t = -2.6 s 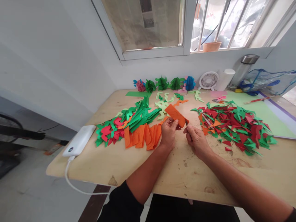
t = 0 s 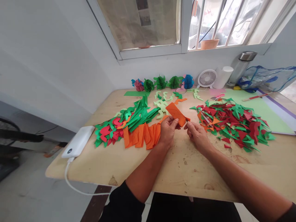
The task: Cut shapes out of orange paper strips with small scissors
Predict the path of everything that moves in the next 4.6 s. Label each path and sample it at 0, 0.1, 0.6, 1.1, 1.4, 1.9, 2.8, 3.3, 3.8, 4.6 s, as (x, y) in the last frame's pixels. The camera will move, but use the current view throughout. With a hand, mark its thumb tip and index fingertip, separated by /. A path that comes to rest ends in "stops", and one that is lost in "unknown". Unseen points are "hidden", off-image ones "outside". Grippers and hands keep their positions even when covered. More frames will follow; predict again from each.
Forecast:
right hand: (187, 122)/(185, 130) (187, 122)/(186, 130) (187, 122)/(186, 130) (188, 120)/(186, 130) (188, 120)/(186, 130) (189, 120)/(186, 130) (188, 120)/(186, 131) (188, 121)/(186, 130) (188, 121)/(187, 130) (188, 120)/(191, 130)

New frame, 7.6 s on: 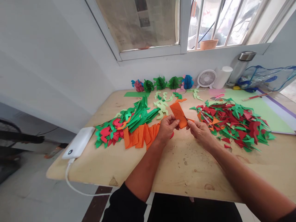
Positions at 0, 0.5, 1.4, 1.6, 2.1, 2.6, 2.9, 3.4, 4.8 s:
folded orange paper strip: (179, 115) (180, 114) (177, 113) (181, 116) (189, 120) (190, 120) (190, 120) (189, 121) (188, 123)
small scissors: (188, 121) (185, 122) (188, 123) (195, 119) (201, 116) (201, 116) (201, 116) (199, 116) (198, 118)
left hand: (181, 121)/(179, 122) (179, 119)/(178, 120) (178, 118)/(177, 118) (182, 120)/(180, 120) (190, 124)/(187, 123) (189, 124)/(189, 124) (187, 123)/(189, 125) (187, 124)/(189, 126) (185, 125)/(185, 127)
right hand: (187, 121)/(187, 130) (186, 122)/(186, 132) (188, 120)/(186, 128) (189, 120)/(191, 124) (194, 117)/(197, 123) (192, 118)/(199, 125) (192, 118)/(199, 125) (191, 120)/(197, 125) (189, 121)/(197, 127)

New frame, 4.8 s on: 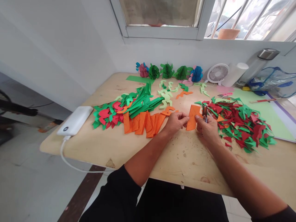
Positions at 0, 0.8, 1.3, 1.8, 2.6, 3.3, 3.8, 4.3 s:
folded orange paper strip: (193, 117) (188, 112) (185, 109) (181, 107) (184, 107) (189, 111) stops
small scissors: (205, 113) (204, 112) (199, 117) (198, 114) (191, 115) stops
left hand: (190, 118)/(190, 121) (187, 114)/(184, 116) (186, 112)/(181, 114) (181, 109)/(178, 111) (184, 108)/(180, 111) (187, 112)/(184, 115) stops
right hand: (195, 115)/(202, 122) (197, 114)/(199, 120) (192, 118)/(192, 123) (195, 117)/(191, 122) (191, 117)/(187, 125) (194, 115)/(196, 128) (194, 115)/(196, 129) (195, 115)/(197, 131)

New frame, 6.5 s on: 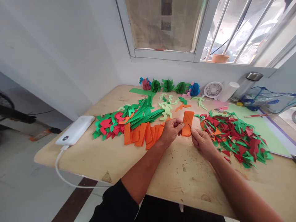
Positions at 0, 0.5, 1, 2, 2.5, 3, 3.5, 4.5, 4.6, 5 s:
right hand: (191, 129)/(196, 142) (193, 129)/(196, 143) (194, 127)/(197, 141) (193, 129)/(195, 138) (193, 129)/(194, 136) (193, 129)/(195, 138) stops

